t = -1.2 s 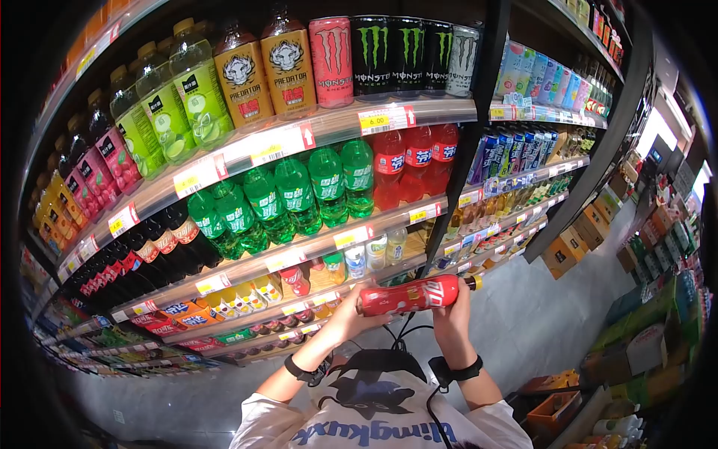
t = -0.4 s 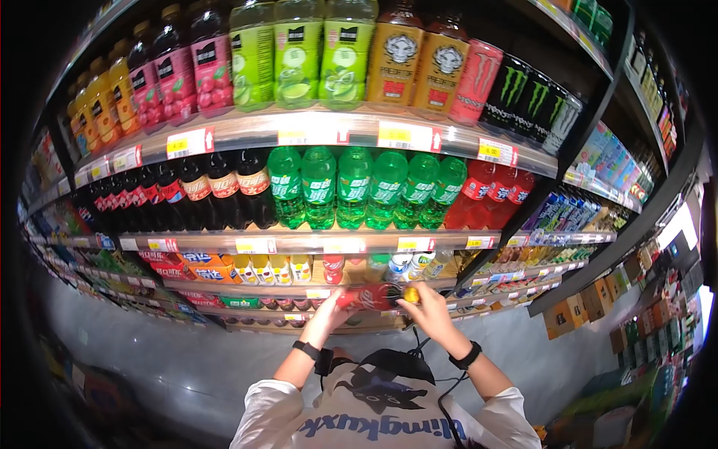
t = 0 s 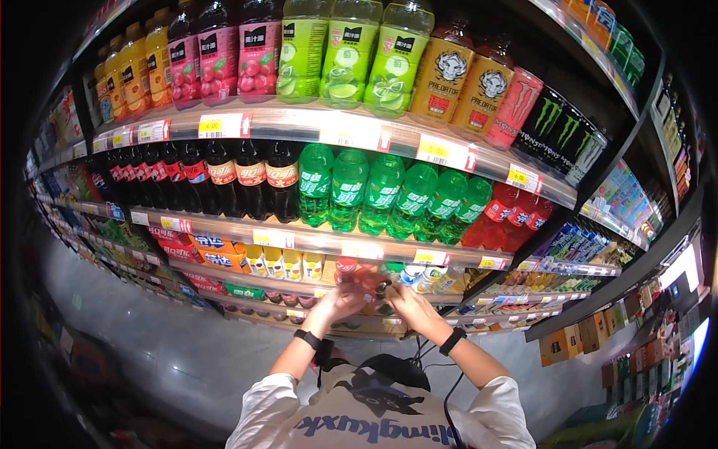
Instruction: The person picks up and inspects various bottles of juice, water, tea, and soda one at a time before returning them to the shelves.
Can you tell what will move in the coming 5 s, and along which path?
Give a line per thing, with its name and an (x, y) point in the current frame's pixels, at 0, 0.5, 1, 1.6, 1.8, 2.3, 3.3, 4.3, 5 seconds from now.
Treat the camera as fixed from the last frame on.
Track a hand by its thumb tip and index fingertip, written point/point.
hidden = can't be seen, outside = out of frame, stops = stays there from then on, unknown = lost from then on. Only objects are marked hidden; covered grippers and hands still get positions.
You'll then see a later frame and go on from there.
left hand: (349, 285)/(356, 285) (248, 329)/(250, 329) (240, 385)/(243, 382) (196, 382)/(198, 380) (177, 381)/(178, 381) (185, 416)/(183, 416) (178, 393)/(186, 397) (86, 344)/(91, 351) (69, 322)/(73, 330)
right hand: (391, 305)/(391, 294) (389, 287)/(380, 274) (368, 273)/(368, 263) (375, 261)/(377, 249) (365, 282)/(375, 262) (250, 306)/(251, 303) (167, 301)/(170, 301) (135, 284)/(140, 286) (111, 263)/(115, 264)

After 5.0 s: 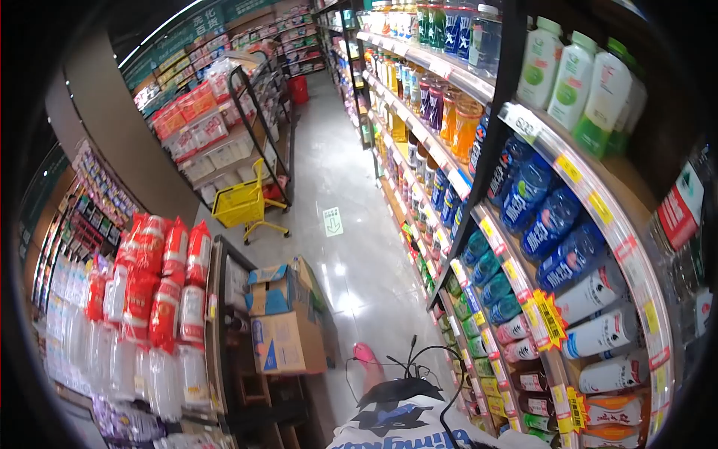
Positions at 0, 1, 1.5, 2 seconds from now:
left hand: (333, 404)/(329, 405) (299, 299)/(296, 303) (307, 264)/(308, 268) (301, 203)/(295, 212)
right hand: (484, 410)/(484, 413) (425, 333)/(427, 339) (394, 208)/(396, 213) (383, 172)/(385, 174)

